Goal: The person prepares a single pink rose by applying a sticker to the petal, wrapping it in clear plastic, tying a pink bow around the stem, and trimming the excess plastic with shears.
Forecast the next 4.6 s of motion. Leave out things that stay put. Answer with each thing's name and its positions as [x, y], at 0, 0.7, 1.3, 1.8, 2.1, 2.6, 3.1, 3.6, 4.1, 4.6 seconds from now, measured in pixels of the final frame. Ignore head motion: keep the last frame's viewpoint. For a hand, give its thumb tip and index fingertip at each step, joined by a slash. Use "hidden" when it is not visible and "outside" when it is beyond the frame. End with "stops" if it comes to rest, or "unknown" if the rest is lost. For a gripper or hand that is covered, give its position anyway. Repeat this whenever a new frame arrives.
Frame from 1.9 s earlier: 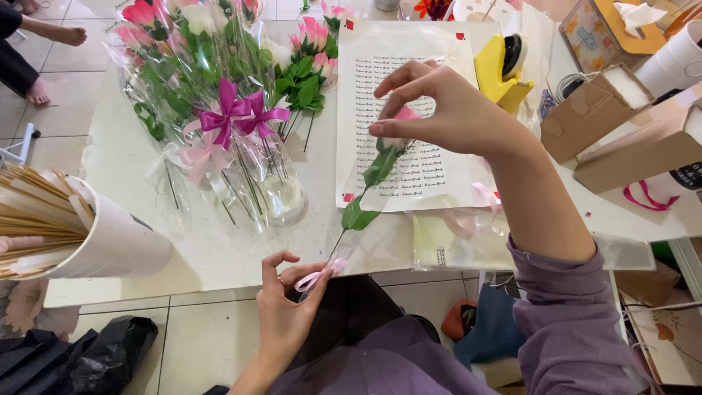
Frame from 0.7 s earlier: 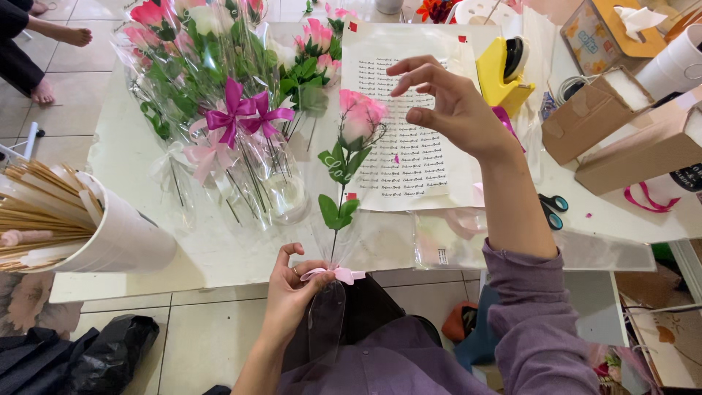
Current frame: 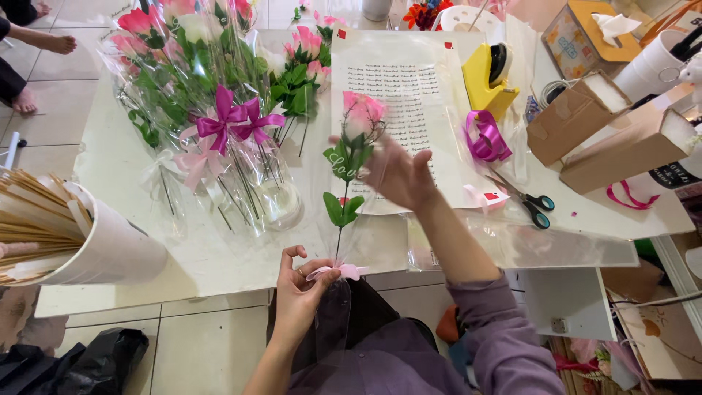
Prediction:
single pink rose in clear sleeve with pale pink bow: [341, 226] [345, 217] [345, 177] [353, 177] [353, 176] [351, 177] [333, 199] [342, 189] [349, 195] [356, 204]
left hand: [335, 270]/[306, 260] [341, 265]/[310, 261] [332, 216]/[323, 205] [348, 243]/[341, 234] [352, 238]/[349, 238] [344, 248]/[336, 224] [343, 232]/[343, 232] [317, 243]/[318, 233] [359, 248]/[351, 238] [365, 258]/[356, 249]
right hand: [427, 153]/[355, 121] [431, 139]/[372, 126] [352, 270]/[355, 233] [364, 265]/[365, 233] [363, 263]/[367, 232] [365, 272]/[368, 231] [354, 288]/[359, 249] [361, 277]/[365, 244] [358, 284]/[362, 243] [384, 249]/[385, 246]

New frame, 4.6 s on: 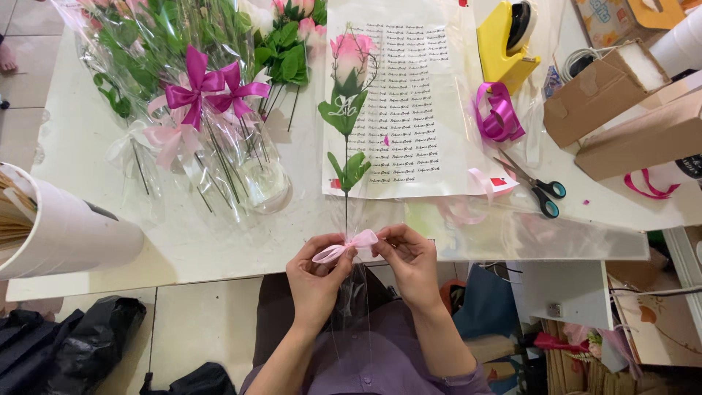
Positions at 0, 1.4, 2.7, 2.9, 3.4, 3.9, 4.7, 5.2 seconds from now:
single pink rose in clear sleeve with pale pink bow: [347, 192] [363, 200] [343, 199] [337, 205] [352, 213] [344, 201] [351, 191] [345, 189]
left hand: [354, 251]/[345, 241] [351, 263]/[320, 235] [341, 262]/[300, 261] [338, 263]/[294, 264] [337, 270]/[304, 271] [341, 260]/[303, 252] [348, 250]/[317, 234] [354, 241]/[322, 226]
right hand: [375, 242]/[377, 238] [323, 272]/[345, 260] [333, 246]/[355, 230] [339, 262]/[366, 260] [323, 263]/[337, 252] [411, 227]/[404, 236] [352, 269]/[370, 269] [410, 246]/[415, 242]

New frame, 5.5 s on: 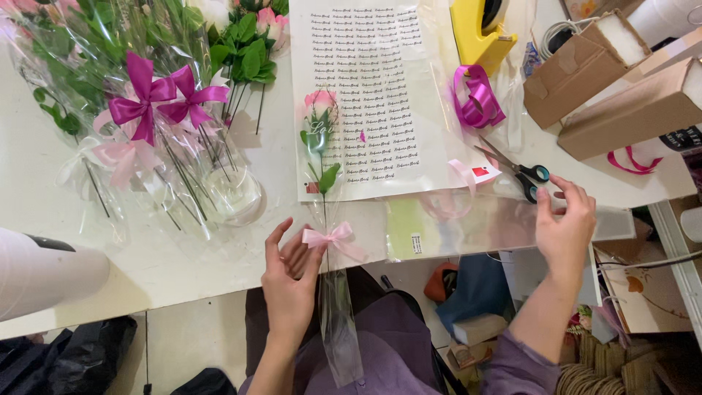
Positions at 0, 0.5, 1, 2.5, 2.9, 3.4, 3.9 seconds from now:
scissors with black and teal handles: [517, 170] [517, 167] [550, 203] [376, 224] [360, 226] [359, 227] [362, 222]
left hand: [323, 249]/[293, 221] [291, 257]/[295, 243] [341, 256]/[343, 244] [345, 252]/[339, 236] [340, 247]/[339, 236] [341, 251]/[338, 240] [338, 252]/[333, 238]
right hand: [543, 190]/[549, 178] [534, 194]/[540, 179] [525, 247]/[528, 222] [357, 252]/[376, 228] [349, 254]/[365, 228] stops

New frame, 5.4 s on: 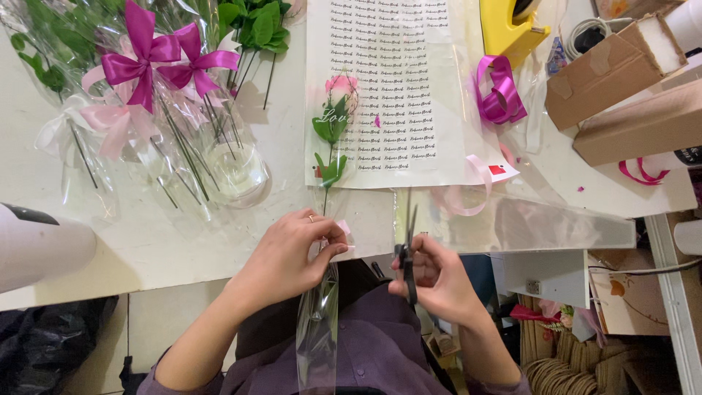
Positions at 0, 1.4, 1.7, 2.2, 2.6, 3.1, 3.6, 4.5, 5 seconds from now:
single pink rose in clear sleeve with pale pink bow: [327, 188] [330, 195] [329, 195] [329, 196] [330, 196] [329, 196] [328, 196] [330, 201] [328, 203]
scissors with black and teal handles: [407, 252] [366, 270] [366, 271] [366, 272] [367, 272] [364, 271] [363, 271] [465, 240] [452, 247]
left hand: [341, 248]/[336, 249] [343, 251]/[343, 251] [343, 249]/[343, 251] [342, 249]/[343, 252] [343, 251]/[345, 252] [343, 251]/[343, 252] [341, 251]/[343, 252] [339, 257]/[339, 239] [293, 266]/[293, 254]
right hand: [386, 290]/[401, 260] [362, 315]/[381, 295] [362, 314]/[386, 297] [362, 316]/[388, 298] [361, 317]/[387, 297] [360, 315]/[387, 294] [360, 317]/[385, 295] [448, 279]/[425, 259] [433, 286]/[422, 248]

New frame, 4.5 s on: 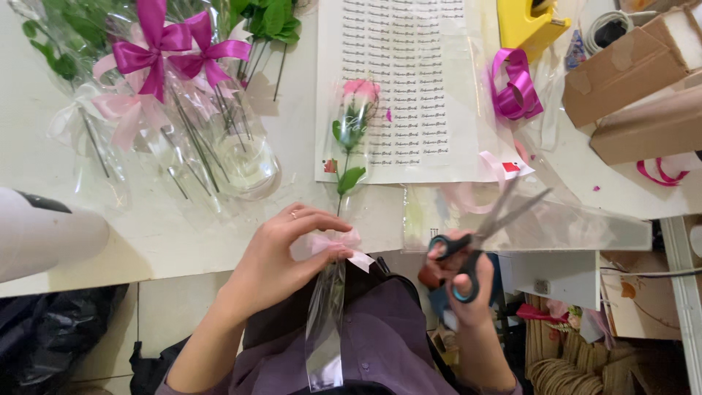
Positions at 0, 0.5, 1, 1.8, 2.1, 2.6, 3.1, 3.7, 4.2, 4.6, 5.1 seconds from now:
scissors with black and teal handles: [477, 239] [464, 245] [377, 231] [339, 219] [356, 212] [353, 237] [368, 225] [370, 226] [393, 227] [411, 231] [414, 237]
left hand: [350, 252]/[350, 234] [302, 259]/[303, 248] [323, 254]/[309, 245] [319, 251]/[315, 231] [322, 253]/[326, 235] [326, 251]/[329, 232] [337, 245]/[334, 245] [338, 249]/[338, 243] [344, 242]/[346, 241] [346, 237]/[345, 240] [346, 248]/[348, 248]
right hand: [460, 277]/[435, 257] [444, 284]/[433, 245] [343, 258]/[361, 221] [324, 249]/[336, 209] [334, 236]/[354, 200] [340, 252]/[355, 218] [346, 248]/[362, 218] [347, 240]/[368, 213] [355, 232]/[386, 213] [380, 254]/[403, 222] [380, 262]/[399, 228]

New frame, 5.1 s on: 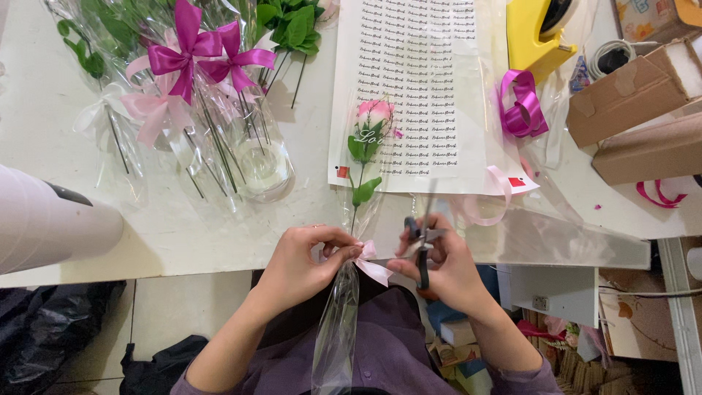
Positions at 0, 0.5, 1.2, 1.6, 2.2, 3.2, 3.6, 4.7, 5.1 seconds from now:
scissors with black and teal handles: [421, 244] [388, 222] [382, 265] [379, 268] [380, 268] [377, 268] [377, 269] [602, 206] [531, 229]
left hand: [356, 251]/[359, 251] [351, 253]/[354, 248] [348, 246]/[350, 248] [354, 249]/[356, 254] [359, 248]/[358, 256] [361, 245]/[360, 252] [360, 244]/[359, 251] [343, 264]/[341, 239] [312, 274]/[310, 249]
right hand: [387, 267]/[406, 235] [361, 245]/[380, 215] [373, 307]/[396, 282] [374, 314]/[404, 289] [377, 314]/[401, 290] [366, 313]/[395, 292] [367, 313]/[398, 292] [567, 209]/[592, 213] [500, 257]/[509, 236]

